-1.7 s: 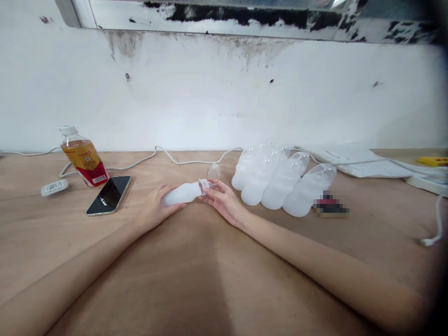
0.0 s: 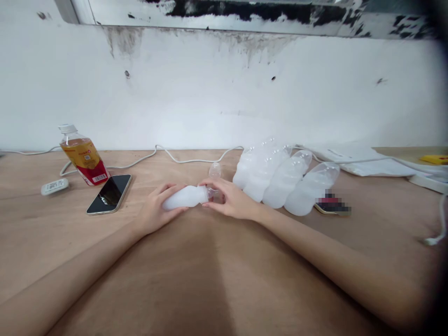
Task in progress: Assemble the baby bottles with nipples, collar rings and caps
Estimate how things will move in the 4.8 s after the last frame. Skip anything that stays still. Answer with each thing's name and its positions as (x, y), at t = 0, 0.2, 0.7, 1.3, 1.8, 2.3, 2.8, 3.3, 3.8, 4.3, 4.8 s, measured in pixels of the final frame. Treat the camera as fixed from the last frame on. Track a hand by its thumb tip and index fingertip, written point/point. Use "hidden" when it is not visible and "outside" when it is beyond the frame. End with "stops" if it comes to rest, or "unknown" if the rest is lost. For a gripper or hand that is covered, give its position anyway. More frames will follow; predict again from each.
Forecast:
frosted baby bottle body: (182, 198) (184, 202) (184, 204) (183, 196) (168, 182) (173, 192) (175, 194) (178, 196) (179, 201) (181, 202) (181, 195)
white collar ring: (203, 194) (205, 200) (205, 202) (201, 192) (178, 167) (187, 179) (190, 182) (193, 188) (198, 194) (199, 195) (200, 188)
clear silicone nipple: (211, 194) (212, 197) (214, 203) (211, 191) (184, 157) (194, 172) (198, 176) (201, 184) (206, 191) (207, 192) (209, 186)
clear dome cap: (216, 171) (216, 171) (216, 171) (216, 171) (217, 176) (217, 181) (212, 183) (210, 185) (208, 191) (208, 192) (210, 185)
left hand: (186, 207)/(186, 187) (186, 210)/(188, 189) (187, 213)/(190, 192) (182, 203)/(184, 185) (172, 186)/(169, 178) (176, 195)/(175, 186) (179, 198)/(177, 189) (182, 202)/(179, 192) (184, 208)/(184, 192) (185, 210)/(186, 193) (186, 204)/(184, 187)
right hand: (203, 205)/(199, 187) (203, 196)/(207, 206) (204, 213)/(200, 198) (209, 173)/(203, 200) (206, 182)/(201, 177) (223, 176)/(217, 181) (220, 179)/(215, 181) (214, 190)/(214, 179) (208, 200)/(208, 182) (207, 202)/(205, 184) (205, 198)/(201, 177)

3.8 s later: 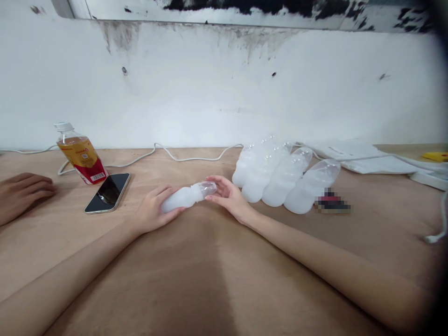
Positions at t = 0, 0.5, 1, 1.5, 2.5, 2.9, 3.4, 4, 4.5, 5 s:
frosted baby bottle body: (178, 200) (179, 200) (180, 194) (210, 181) (235, 182) (235, 182) (235, 182) (235, 182) (234, 182) (185, 197)
white collar ring: (197, 192) (197, 193) (198, 187) (210, 164) (239, 166) (239, 166) (239, 166) (239, 166) (222, 181) (202, 198)
clear silicone nipple: (205, 189) (206, 190) (207, 184) (211, 155) (242, 156) (242, 156) (242, 156) (242, 156) (227, 177) (210, 201)
clear dome cap: (207, 189) (207, 190) (208, 184) (211, 156) (242, 156) (242, 156) (242, 156) (242, 156) (241, 156) (209, 200)
left hand: (182, 207)/(183, 190) (184, 208)/(185, 192) (185, 203)/(183, 186) (214, 189)/(209, 174) (212, 201)/(209, 183) (178, 245)/(189, 214) (178, 244)/(190, 214) (177, 232)/(179, 229) (177, 233)/(185, 212) (179, 231)/(178, 195)
right hand: (207, 198)/(207, 181) (206, 200)/(204, 182) (204, 197)/(200, 175) (181, 257)/(176, 252) (202, 235)/(193, 227) (210, 237)/(195, 218) (210, 236)/(196, 218) (213, 230)/(205, 227) (227, 191)/(219, 178) (191, 210)/(195, 191)

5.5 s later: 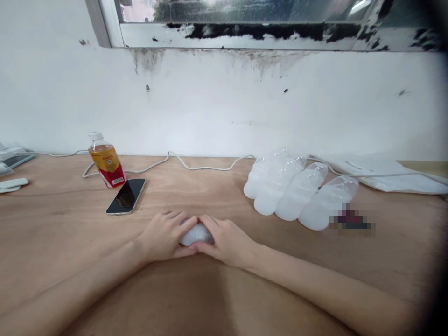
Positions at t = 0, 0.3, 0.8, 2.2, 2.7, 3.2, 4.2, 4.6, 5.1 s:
frosted baby bottle body: (188, 235) (186, 233) (159, 204) (191, 208) (191, 206) (190, 203) (163, 171) stops
white collar ring: (201, 234) (201, 232) (172, 198) (204, 206) (205, 205) (205, 201) (207, 211) (206, 210) (192, 192)
clear silicone nipple: (204, 204) (194, 200) (178, 195) (212, 207) (214, 205) (211, 206) (207, 208) (207, 206) (211, 200)
clear dome cap: (206, 234) (208, 233) (229, 199) (224, 181) stops
left hand: (198, 247)/(197, 222) (199, 243)/(195, 219) (173, 207)/(168, 198) (204, 220)/(200, 201) (202, 216)/(197, 202) (204, 216)/(199, 199) (170, 168)/(155, 154) (212, 218)/(211, 206) (192, 197)/(193, 190)
right hand: (191, 246)/(196, 228) (194, 245)/(196, 223) (216, 213)/(216, 196) (200, 210)/(198, 197) (202, 216)/(201, 200) (208, 209)/(197, 203) (207, 210)/(202, 206) (210, 205)/(207, 205) (210, 202)/(209, 196)

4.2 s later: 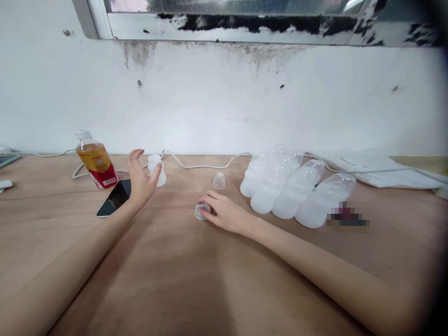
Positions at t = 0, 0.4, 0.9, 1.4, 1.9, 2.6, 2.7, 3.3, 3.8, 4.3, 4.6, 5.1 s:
white collar ring: (202, 211) (202, 210) (188, 191) (192, 183) stops
clear silicone nipple: (202, 208) (203, 206) (207, 200) (201, 183) stops
clear dome cap: (219, 180) (219, 180) (219, 180) (219, 180) (225, 177) (236, 179) stops
frosted baby bottle body: (265, 195) (265, 195) (265, 195) (265, 195) (265, 195) (265, 195) (265, 195) (265, 195) (246, 200) (204, 198) (193, 197) (182, 193)
white collar ring: (274, 175) (274, 175) (274, 175) (274, 175) (274, 175) (274, 175) (274, 175) (274, 175) (250, 181) (213, 179) (204, 175) (185, 174)
clear silicone nipple: hidden hidden hidden hidden hidden hidden hidden hidden (254, 172) (219, 170) (212, 169) (190, 165)
clear dome cap: (279, 165) (279, 165) (279, 165) (279, 165) (279, 165) (279, 165) (279, 165) (279, 165) (254, 172) (221, 170) (214, 169) (223, 177)
left hand: (163, 168)/(148, 152) (207, 218)/(207, 206) (187, 197)/(189, 189) (189, 185)/(192, 181) (192, 188)/(197, 182) (192, 188)/(197, 182) (191, 188)/(197, 182) (192, 186)/(196, 178) (225, 187)/(222, 164) (227, 182)/(221, 175) (218, 183)/(209, 169) (200, 173)/(192, 174)
right hand: (202, 211)/(198, 206) (206, 205)/(203, 204) (206, 202)/(205, 196) (202, 184)/(199, 175) (226, 177)/(221, 177) (201, 185)/(198, 177) (203, 185)/(199, 178) (220, 173)/(219, 162) (245, 186)/(257, 181) (210, 174)/(219, 173) (214, 167)/(214, 162) (223, 177)/(222, 172)

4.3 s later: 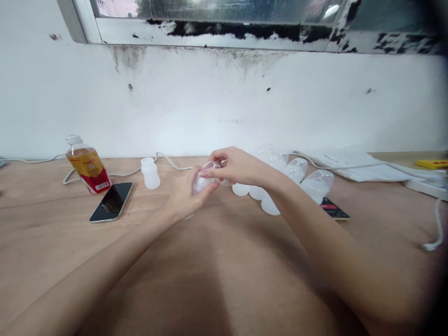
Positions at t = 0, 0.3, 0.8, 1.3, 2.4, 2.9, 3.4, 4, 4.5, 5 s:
frosted baby bottle body: (194, 198) (184, 198) (174, 194) (175, 195) (182, 200) (171, 201) (164, 171) (162, 177) (153, 177) (152, 177)
white collar ring: (204, 180) (196, 176) (178, 176) (180, 176) (193, 187) (189, 183) (189, 181) (189, 200) (189, 202) (190, 205)
clear silicone nipple: (210, 171) (203, 170) (183, 167) (184, 167) (195, 178) (194, 178) (192, 179) (190, 199) stops
clear dome cap: (211, 171) (205, 170) (216, 178) (215, 178) hidden hidden hidden (218, 177) stops
left hand: (217, 182)/(213, 175) (210, 183)/(201, 170) (192, 175)/(185, 175) (194, 175)/(187, 176) (201, 203)/(201, 175) (193, 194)/(193, 181) (167, 162)/(169, 156) (163, 168)/(157, 163) (156, 170)/(148, 164) (157, 169)/(148, 163)
right hand: (200, 175)/(210, 174) (205, 168)/(205, 163) (216, 178)/(215, 172) (217, 181)/(214, 177) (193, 188)/(190, 182) (197, 186)/(183, 181) (196, 187)/(183, 176) (194, 207)/(185, 198) (194, 207)/(186, 200) (189, 211)/(185, 200)

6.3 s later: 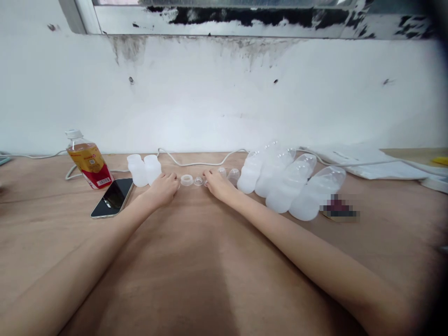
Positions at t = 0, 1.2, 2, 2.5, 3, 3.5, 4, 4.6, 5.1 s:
frosted baby bottle with collar and nipple: (249, 177) (249, 177) (249, 177) (249, 177) (249, 177) (249, 176) (201, 199) (170, 218) (172, 221)
clear dome cap: (255, 157) (255, 157) (255, 157) (255, 157) (255, 157) (257, 154) (209, 187) (244, 180) (239, 184)
left hand: (172, 189)/(177, 189) (178, 187)/(188, 178) (179, 189)/(187, 182) (180, 190)/(187, 183) (181, 189)/(188, 182) (181, 189)/(187, 180) (213, 200)/(213, 183) (186, 210)/(181, 195) (184, 221)/(176, 204)
right hand: (208, 183)/(204, 177) (210, 184)/(202, 173) (208, 188)/(205, 185) (208, 192)/(204, 188) (208, 192)/(204, 185) (247, 163)/(250, 148) (196, 190)/(207, 184) (234, 184)/(237, 179) (230, 181)/(241, 167)

